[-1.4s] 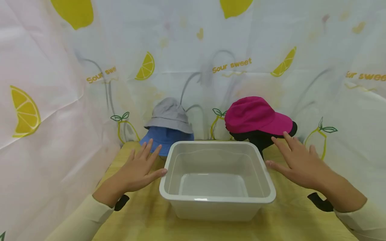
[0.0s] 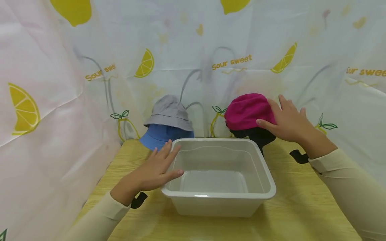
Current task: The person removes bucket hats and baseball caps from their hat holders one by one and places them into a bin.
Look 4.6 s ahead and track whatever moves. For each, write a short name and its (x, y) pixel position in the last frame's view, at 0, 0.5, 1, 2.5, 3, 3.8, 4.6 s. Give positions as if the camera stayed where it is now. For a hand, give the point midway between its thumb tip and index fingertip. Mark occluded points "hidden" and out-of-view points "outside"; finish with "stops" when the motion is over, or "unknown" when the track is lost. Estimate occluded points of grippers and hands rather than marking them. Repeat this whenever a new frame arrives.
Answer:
magenta baseball cap: (250, 112) (250, 112) (250, 112) (246, 113) (245, 112) (242, 109) (245, 99)
left hand: (177, 158) (180, 156) (183, 155) (177, 155) (176, 154) (177, 167) (180, 163)
right hand: (260, 110) (255, 108) (249, 106) (242, 110) (244, 110) (244, 105) (250, 90)

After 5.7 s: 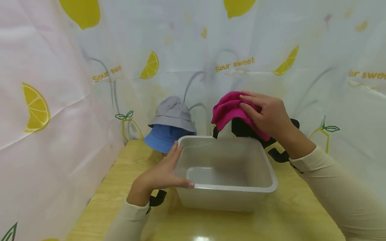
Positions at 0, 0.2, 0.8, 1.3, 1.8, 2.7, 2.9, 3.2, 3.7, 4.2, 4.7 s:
magenta baseball cap: (234, 110) (230, 116) (222, 128) (217, 141) (214, 149) (208, 160) (208, 163) (212, 169) (210, 171) (211, 173) (212, 175)
right hand: (237, 100) (233, 105) (221, 120) (213, 133) (208, 141) (200, 155) (200, 160) (204, 167) (204, 170) (206, 173) (207, 174)

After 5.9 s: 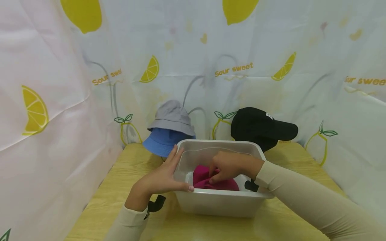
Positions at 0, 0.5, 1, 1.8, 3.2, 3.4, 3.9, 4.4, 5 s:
right hand: (207, 183) (208, 182) (209, 183) (218, 189) (215, 165) (215, 162) (217, 149) (222, 134) (230, 126)

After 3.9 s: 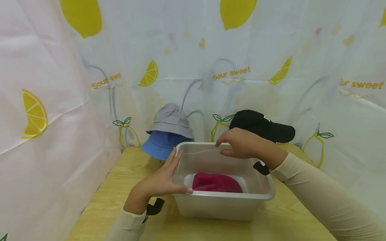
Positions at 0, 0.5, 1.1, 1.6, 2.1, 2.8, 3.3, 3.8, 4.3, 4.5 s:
right hand: (216, 151) (220, 136) (228, 128) (231, 125) (234, 122) (239, 118) (241, 118) (242, 116) stops

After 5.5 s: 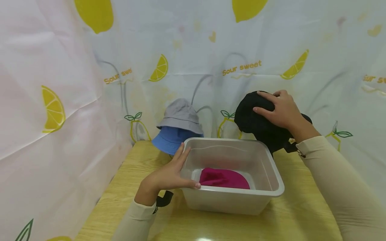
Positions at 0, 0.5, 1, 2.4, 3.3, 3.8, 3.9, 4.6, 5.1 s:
black baseball cap with white logo: (261, 114) (255, 113) (249, 116) (242, 126) (237, 137) (231, 145) (230, 146) (225, 151) (223, 152)
right hand: (254, 101) (250, 100) (244, 102) (233, 114) (222, 123) (215, 133) (214, 133) (209, 138) (208, 140)

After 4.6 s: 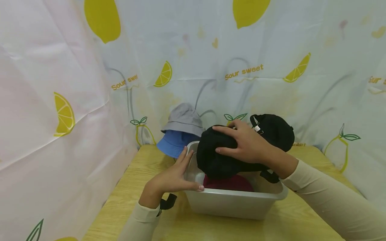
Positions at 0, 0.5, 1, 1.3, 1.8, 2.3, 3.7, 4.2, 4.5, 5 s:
black baseball cap with white logo: (226, 152) (224, 153) (223, 163) (223, 167) (222, 169) (222, 171) (220, 177) (218, 178) (216, 180) (215, 180)
right hand: (211, 141) (210, 142) (210, 151) (209, 156) (208, 160) (209, 167) (205, 176) (205, 181) (205, 186) (207, 187)

